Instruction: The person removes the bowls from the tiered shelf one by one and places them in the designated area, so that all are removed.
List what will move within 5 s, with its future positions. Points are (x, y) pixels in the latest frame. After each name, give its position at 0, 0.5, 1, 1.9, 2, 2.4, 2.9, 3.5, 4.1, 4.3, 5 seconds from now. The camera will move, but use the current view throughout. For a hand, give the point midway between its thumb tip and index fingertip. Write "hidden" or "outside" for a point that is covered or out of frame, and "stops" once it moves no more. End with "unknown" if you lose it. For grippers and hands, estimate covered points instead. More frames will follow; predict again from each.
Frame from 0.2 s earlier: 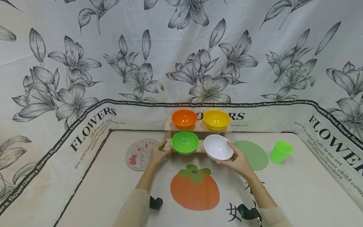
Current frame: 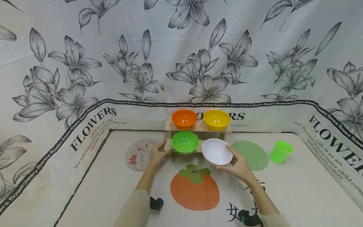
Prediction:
white bowl: (217, 152) (213, 165) (201, 175) (179, 175) (177, 175) stops
right hand: (227, 155) (223, 167) (211, 176) (190, 175) (188, 175) (185, 174) (201, 157) (202, 141) (195, 143) (196, 143) (201, 147)

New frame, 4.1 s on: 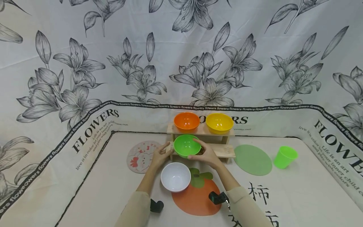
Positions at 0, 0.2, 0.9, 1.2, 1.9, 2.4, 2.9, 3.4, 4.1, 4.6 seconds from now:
green bowl: (187, 146) (189, 145) (193, 149) (198, 153) (205, 168) (206, 174) (206, 177) stops
right hand: (197, 146) (198, 146) (203, 151) (208, 155) (215, 169) (216, 175) (216, 177) (216, 177) (217, 176) (231, 148)

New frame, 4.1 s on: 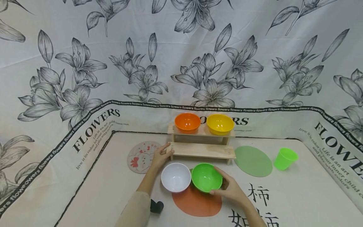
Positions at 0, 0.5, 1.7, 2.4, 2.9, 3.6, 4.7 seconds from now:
yellow bowl: (220, 125) (220, 125) (220, 124) (220, 124) (221, 125) (224, 134) (231, 157)
right hand: (218, 176) (231, 149) (233, 125) (230, 125) (230, 127) (234, 137) (241, 161)

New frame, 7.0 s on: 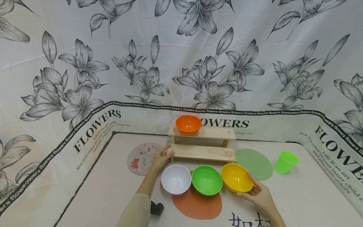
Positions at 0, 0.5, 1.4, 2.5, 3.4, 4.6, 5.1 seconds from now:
right hand: (247, 180) (247, 180) (249, 178) (236, 141) (220, 131) (203, 126) (198, 126)

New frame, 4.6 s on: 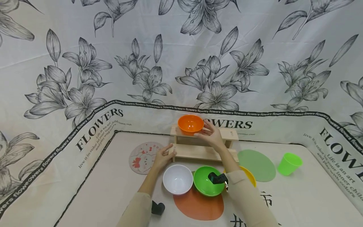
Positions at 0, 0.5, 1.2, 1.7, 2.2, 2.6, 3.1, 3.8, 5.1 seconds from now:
orange bowl: (191, 125) (191, 125) (193, 126) (197, 128) (206, 135) (216, 142) (229, 152) (255, 163) (274, 185)
right hand: (206, 126) (201, 126) (203, 128) (208, 131) (217, 137) (227, 146) (240, 155) (266, 167) (286, 187)

